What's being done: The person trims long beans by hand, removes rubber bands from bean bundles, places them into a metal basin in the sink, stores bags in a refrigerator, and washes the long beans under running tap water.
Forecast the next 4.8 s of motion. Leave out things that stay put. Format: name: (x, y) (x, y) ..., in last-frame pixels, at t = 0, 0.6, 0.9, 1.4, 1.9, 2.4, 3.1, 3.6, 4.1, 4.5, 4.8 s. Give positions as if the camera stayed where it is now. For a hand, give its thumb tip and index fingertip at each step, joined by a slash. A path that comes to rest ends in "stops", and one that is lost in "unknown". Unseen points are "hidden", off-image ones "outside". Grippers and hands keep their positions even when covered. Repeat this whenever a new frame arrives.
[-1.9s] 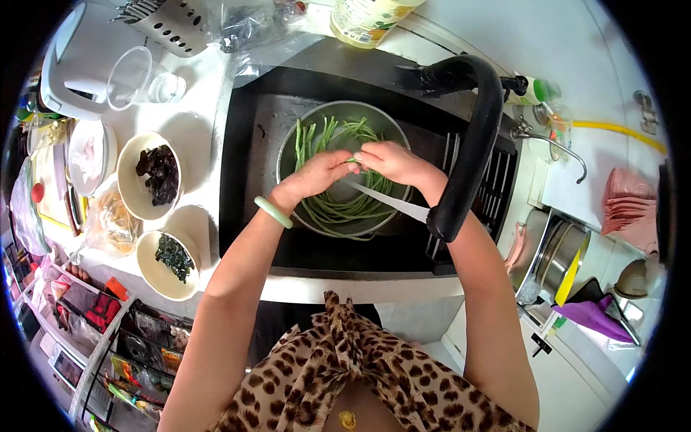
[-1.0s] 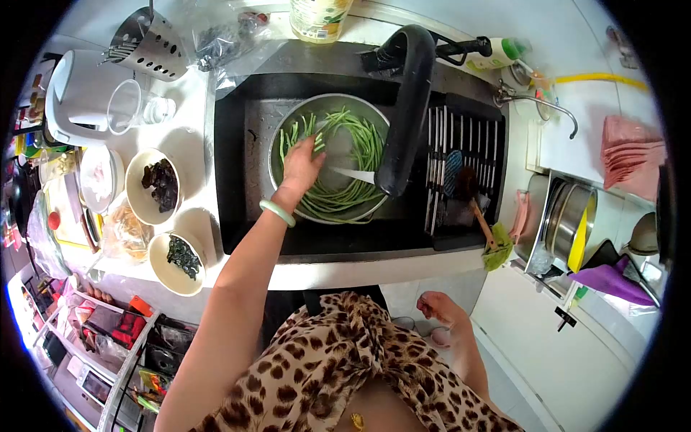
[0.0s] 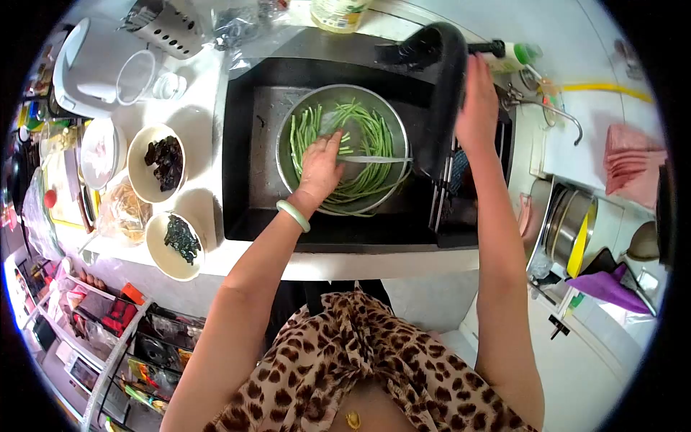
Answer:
bunch of long green beans: (348, 173) (336, 169) (340, 167) (340, 159) (345, 163) (348, 176) (341, 165) (344, 160) (342, 162) (335, 167) (337, 157)
left hand: (342, 165)/(341, 131) (307, 157)/(307, 148) (299, 146)/(296, 140) (336, 161)/(341, 150) (331, 145)/(327, 139) (310, 172)/(298, 159) (325, 169)/(323, 171) (321, 165)/(317, 168) (319, 164)/(312, 163) (331, 137)/(325, 138) (323, 146)/(310, 144)
right hand: (462, 92)/(481, 68) (300, 134)/(301, 127) (305, 133)/(309, 128) (356, 153)/(356, 147) (430, 247)/(422, 254) (432, 296)/(431, 297) (396, 203)/(398, 202) (405, 162)/(421, 157) (380, 168)/(381, 147) (340, 151)/(348, 138) (356, 148)/(374, 136)

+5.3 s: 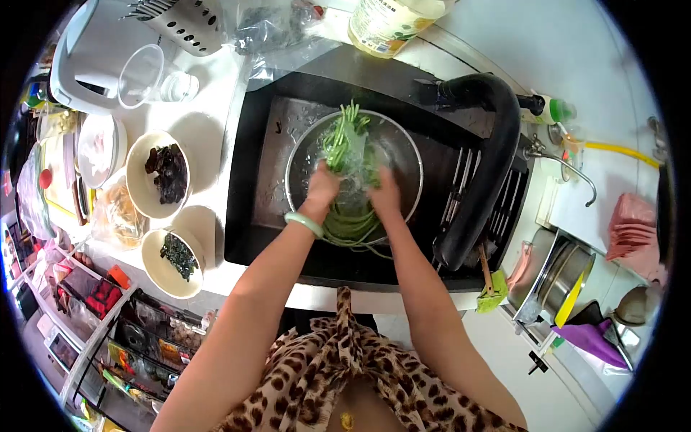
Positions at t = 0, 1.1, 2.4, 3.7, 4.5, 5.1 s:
bunch of long green beans: (349, 181) (354, 189) (357, 180) (363, 180) (351, 174) (349, 175)
left hand: (334, 175)/(324, 167) (321, 173)/(310, 166) (325, 181)/(314, 176) (338, 181)/(333, 181) (336, 184)/(313, 174) (342, 180)/(326, 172)
right hand: (365, 190)/(380, 167) (386, 181)/(398, 165) (331, 211)/(338, 195) (361, 247)/(367, 226) (382, 180)/(396, 157) (370, 188)/(374, 165)

